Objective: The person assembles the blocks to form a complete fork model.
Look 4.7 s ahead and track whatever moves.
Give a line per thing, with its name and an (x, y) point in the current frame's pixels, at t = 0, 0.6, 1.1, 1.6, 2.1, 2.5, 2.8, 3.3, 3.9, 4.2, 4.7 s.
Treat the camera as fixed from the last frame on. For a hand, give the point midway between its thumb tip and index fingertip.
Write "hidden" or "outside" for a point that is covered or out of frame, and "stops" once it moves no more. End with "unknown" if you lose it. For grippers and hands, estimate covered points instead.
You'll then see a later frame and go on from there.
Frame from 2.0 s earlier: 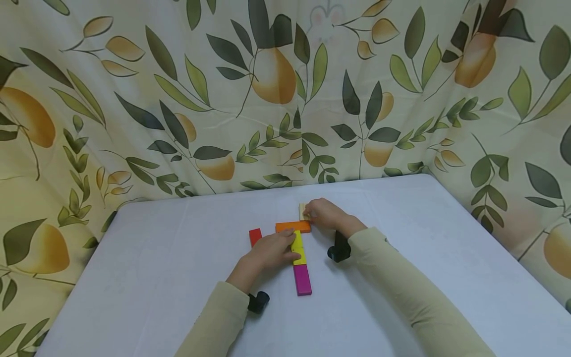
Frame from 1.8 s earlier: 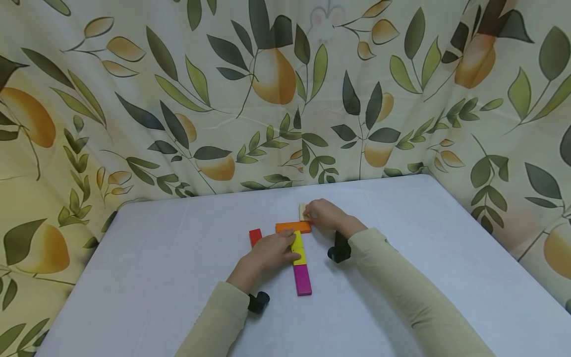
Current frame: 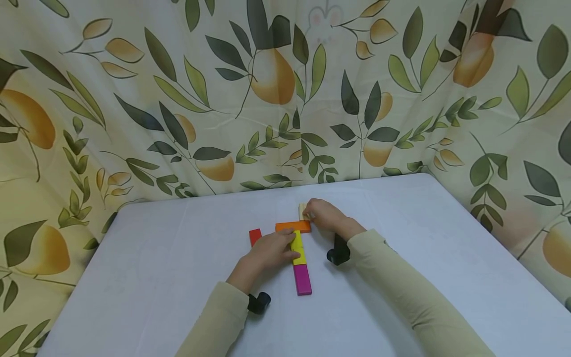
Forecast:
red wooden block: (256, 239) (256, 239) (256, 239) (257, 240) (257, 240) (258, 236) (259, 231) (261, 227) (264, 221) (264, 219) (269, 215)
left hand: (309, 246) (299, 242) (279, 239) (269, 241) (266, 244) (266, 239) (268, 234) (269, 228) (272, 223) (273, 221) (277, 216)
right hand: (318, 218) (320, 216) (317, 224) (308, 233) (303, 240) stops

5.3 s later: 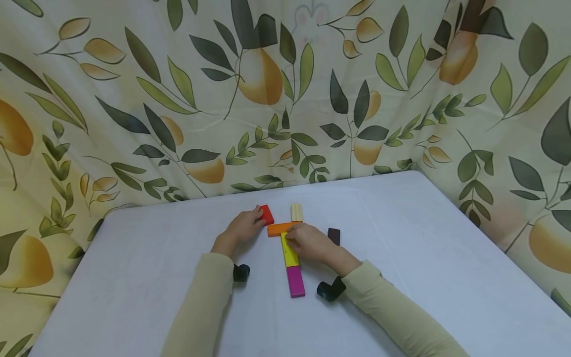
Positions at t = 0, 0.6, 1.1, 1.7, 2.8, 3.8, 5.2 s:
red wooden block: (266, 215) (267, 215) (267, 215) (271, 215) (280, 214) stops
left hand: (276, 216) (276, 216) (277, 215) (280, 216) (290, 215) stops

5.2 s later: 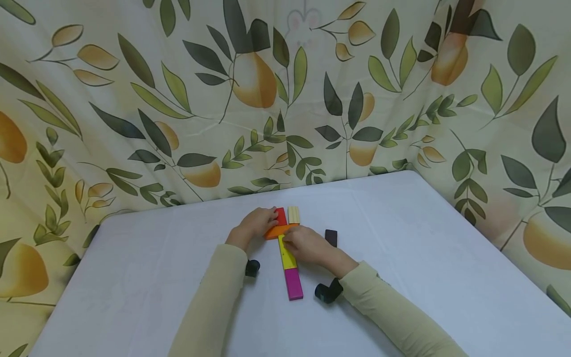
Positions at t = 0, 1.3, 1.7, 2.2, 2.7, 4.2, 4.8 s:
dark brown wooden block: (331, 239) (331, 239) (331, 240) (330, 242) (329, 241) (327, 235) (321, 224)
left hand: (289, 219) (291, 228) (298, 239) unknown
right hand: (295, 248) (300, 245) (322, 245) (334, 246) (336, 245) (337, 242) (331, 229)

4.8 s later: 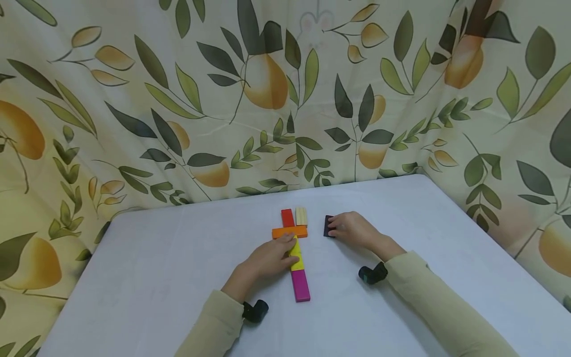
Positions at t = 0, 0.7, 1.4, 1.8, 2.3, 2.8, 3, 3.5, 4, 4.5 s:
dark brown wooden block: (329, 226) (323, 216) (318, 209) (316, 207) (313, 204) (309, 201) (308, 201) (302, 198) (298, 198) (293, 198)
right hand: (339, 232) (332, 220) (327, 215) (326, 212) (323, 209) (319, 204) (317, 204) (311, 204) (305, 202) (301, 204)

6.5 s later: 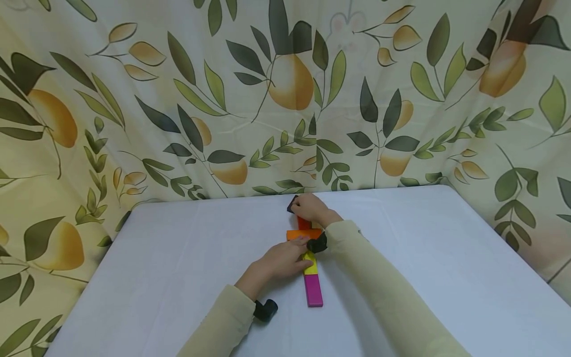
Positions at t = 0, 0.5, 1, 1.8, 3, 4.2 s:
dark brown wooden block: (293, 204) (290, 208) (290, 210) (289, 213) (288, 217) (288, 221)
right hand: (304, 211) (303, 214) (300, 213) (299, 216) (298, 221) (298, 225)

